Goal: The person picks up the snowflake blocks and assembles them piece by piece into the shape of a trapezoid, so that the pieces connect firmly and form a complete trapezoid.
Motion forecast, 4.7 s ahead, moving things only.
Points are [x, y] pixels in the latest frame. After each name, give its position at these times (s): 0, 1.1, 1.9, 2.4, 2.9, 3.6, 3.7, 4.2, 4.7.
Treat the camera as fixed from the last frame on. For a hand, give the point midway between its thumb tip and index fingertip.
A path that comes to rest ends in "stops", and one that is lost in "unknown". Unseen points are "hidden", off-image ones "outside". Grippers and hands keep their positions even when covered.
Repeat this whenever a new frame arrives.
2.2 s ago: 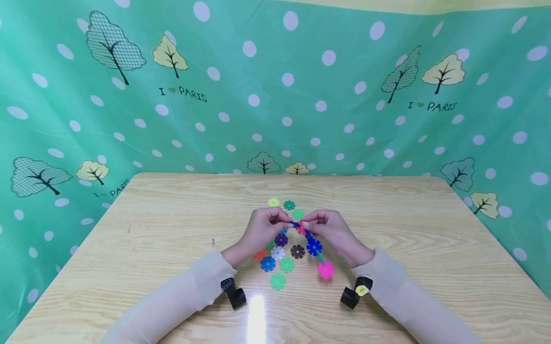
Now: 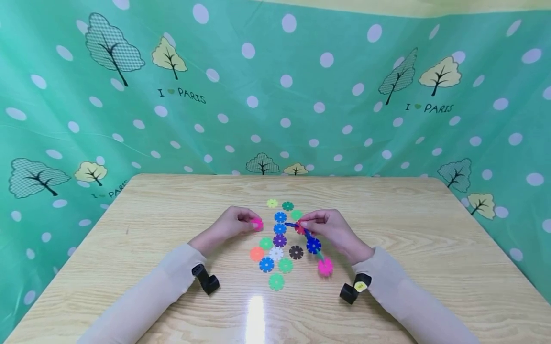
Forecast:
pink snowflake block: [257, 225] [281, 221] [281, 223] [282, 223] [285, 221] stops
left hand: [255, 226] [276, 221] [277, 222] [278, 222] [281, 218] [284, 217] [282, 218] [258, 245] [253, 256]

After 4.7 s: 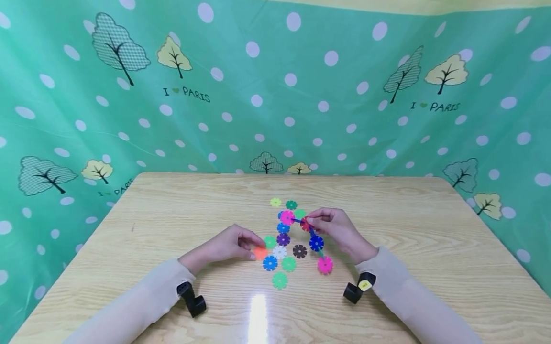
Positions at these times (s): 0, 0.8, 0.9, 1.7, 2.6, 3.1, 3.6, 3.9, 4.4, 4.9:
multicolored snowflake block chain: [316, 242] [316, 241] [316, 241] [316, 242] [317, 242] [316, 249] [321, 254] [321, 258] [322, 260] [321, 264]
pink snowflake block: [288, 218] [288, 217] [288, 217] [287, 218] [288, 218] [290, 222] [297, 227] [299, 229] [300, 230] [302, 233]
orange snowflake block: [261, 253] [263, 252] [263, 253] [257, 226] [276, 214] [280, 217] [288, 220] [291, 223] [294, 223] [297, 225]
left hand: [256, 255] [260, 255] [259, 255] [254, 226] [272, 216] [277, 218] [283, 222] [287, 222] [289, 224] [292, 225]

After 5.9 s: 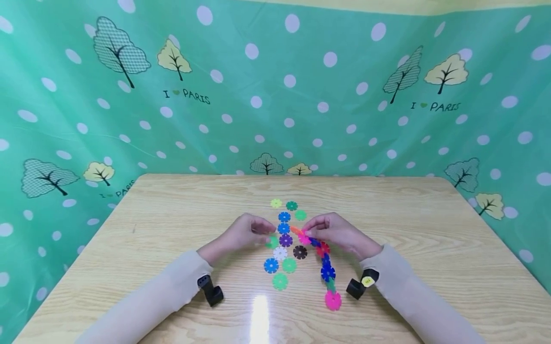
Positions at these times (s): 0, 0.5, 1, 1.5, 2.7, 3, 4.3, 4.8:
multicolored snowflake block chain: [326, 265] [328, 265] [327, 265] [327, 264] [331, 264] [333, 261] [338, 260] [337, 254]
light green snowflake block: [272, 243] [273, 243] [268, 232] [283, 226] [289, 228] [290, 229] [293, 228] [293, 223]
left hand: [269, 238] [271, 245] [268, 235] [279, 223] [288, 222] [290, 222] [291, 222] [290, 217]

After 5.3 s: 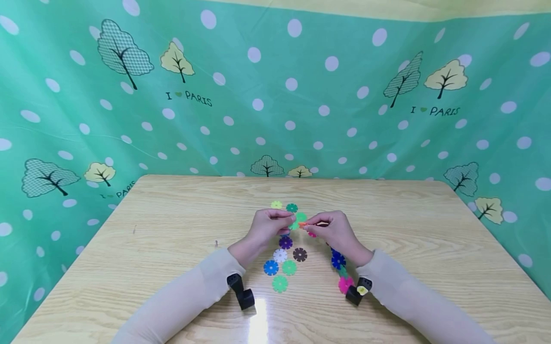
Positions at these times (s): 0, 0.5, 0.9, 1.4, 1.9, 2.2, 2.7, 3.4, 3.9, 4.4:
pink snowflake block: [313, 234] [314, 234] [315, 232] [313, 235] [316, 232] [319, 233] [321, 237] [322, 237] [324, 236] [328, 238]
orange snowflake block: [304, 225] [305, 226] [306, 224] [305, 225] [308, 221] [310, 221] [313, 226] [316, 229] [318, 229] [325, 230]
light green snowflake block: [294, 225] [296, 225] [298, 224] [298, 225] [299, 219] [301, 217] [305, 222] [307, 222] [309, 221] [317, 220]
light blue snowflake block: [271, 268] [271, 268] [271, 268] [271, 268] [271, 268] [271, 268] [272, 266] [269, 265] [269, 264] [263, 260]
left hand: [291, 218] [294, 219] [294, 218] [296, 219] [277, 237] [269, 259] [269, 269] [266, 267] stops
right hand: [301, 228] [303, 228] [304, 226] [303, 228] [305, 226] [308, 227] [311, 227] [311, 221] [312, 220] [316, 219]

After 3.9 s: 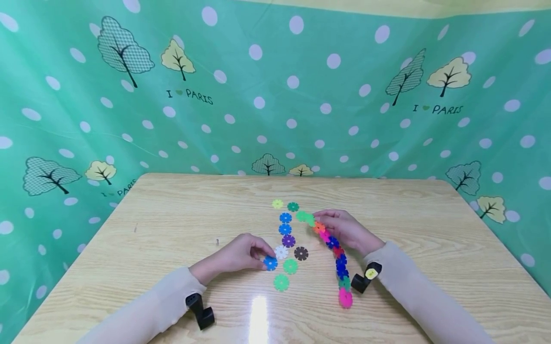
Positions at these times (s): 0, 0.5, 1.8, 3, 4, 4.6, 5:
multicolored snowflake block chain: [340, 259] [342, 261] [284, 286] [276, 287] [281, 296] [289, 301] [289, 301]
pink snowflake block: [325, 235] [329, 237] [298, 265] hidden [297, 282] [305, 285] [305, 285]
orange snowflake block: [319, 228] [326, 229] [305, 258] [301, 274] [306, 280] [314, 281] [315, 281]
light green snowflake block: [310, 220] [318, 219] [309, 246] [309, 262] [314, 263] [321, 265] [321, 265]
light blue snowflake block: [270, 263] [264, 259] [287, 252] [295, 267] [301, 271] [309, 272] [309, 272]
left hand: [268, 267] [264, 265] [285, 252] [290, 265] [279, 260] [274, 278] [275, 280]
right hand: [313, 219] [317, 218] [309, 249] [309, 270] [313, 270] [320, 269] [321, 269]

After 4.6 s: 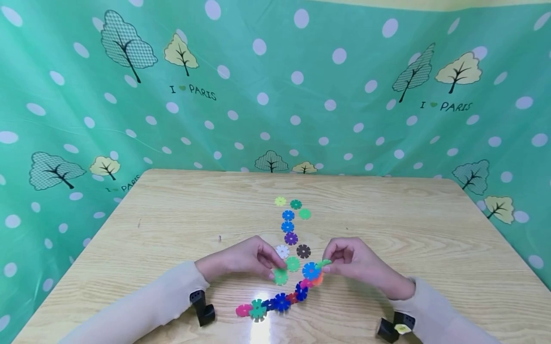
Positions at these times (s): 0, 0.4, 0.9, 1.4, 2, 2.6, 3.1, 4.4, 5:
multicolored snowflake block chain: [291, 299] [291, 300] [290, 301] [290, 302] [289, 298] [288, 292] [288, 293] [288, 290] [286, 285]
pink snowflake block: [307, 284] [307, 284] [307, 285] [307, 285] [305, 281] [304, 276] stops
orange snowflake block: [317, 280] [317, 280] [316, 280] [316, 279] [314, 276] [313, 272] [313, 273] [311, 269] hidden
light blue snowflake block: [312, 270] [311, 270] [310, 272] [309, 271] [308, 268] [308, 264] [308, 265] [309, 258] [309, 261]
light green snowflake block: [281, 277] [280, 277] [280, 277] [276, 276] [276, 262] [290, 265] [295, 265] [298, 258] [298, 260]
left hand: [276, 276] [277, 278] [278, 282] [274, 281] [272, 263] [287, 269] [292, 269] [295, 261] [296, 260]
right hand: [323, 268] [324, 268] [322, 268] [320, 268] [321, 266] [321, 263] [320, 264] [303, 261] [303, 265]

